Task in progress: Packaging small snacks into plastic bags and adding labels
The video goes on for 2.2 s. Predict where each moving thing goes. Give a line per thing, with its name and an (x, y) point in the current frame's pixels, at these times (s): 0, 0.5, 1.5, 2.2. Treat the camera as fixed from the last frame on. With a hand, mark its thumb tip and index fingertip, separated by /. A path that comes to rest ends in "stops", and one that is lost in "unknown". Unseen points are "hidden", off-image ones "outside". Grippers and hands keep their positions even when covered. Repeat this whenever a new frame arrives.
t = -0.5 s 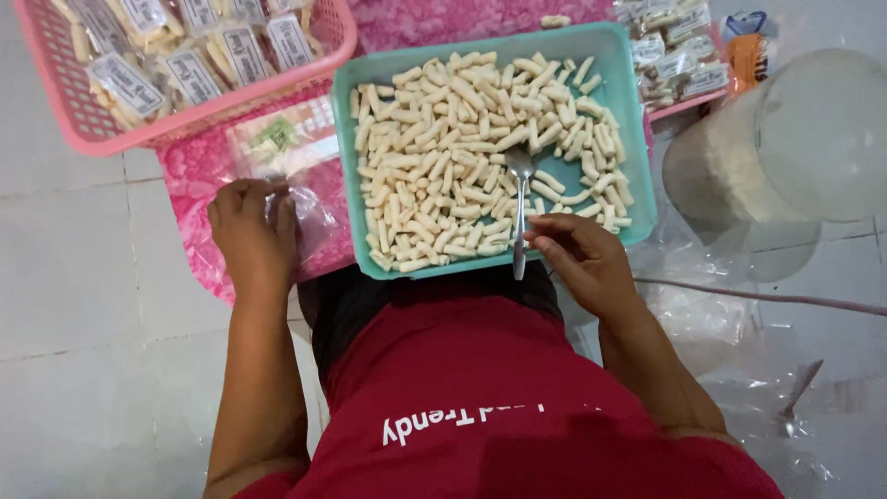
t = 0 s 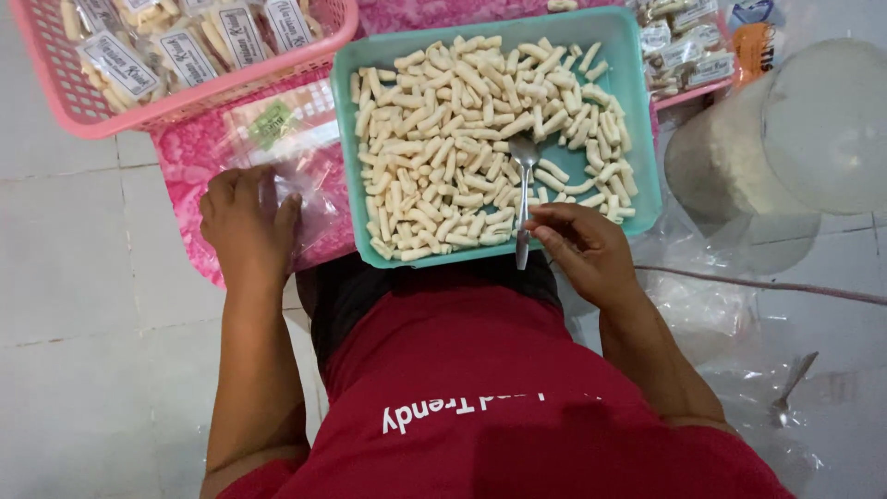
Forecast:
small clear plastic bag: (305, 211) (296, 218) (471, 302) (467, 305)
left hand: (301, 201)/(271, 177) (271, 194)/(250, 161) (458, 297)/(453, 291) (444, 296)/(444, 289)
right hand: (542, 234)/(536, 215) (542, 238)/(536, 217) (505, 309)/(509, 245) (491, 280)/(496, 249)

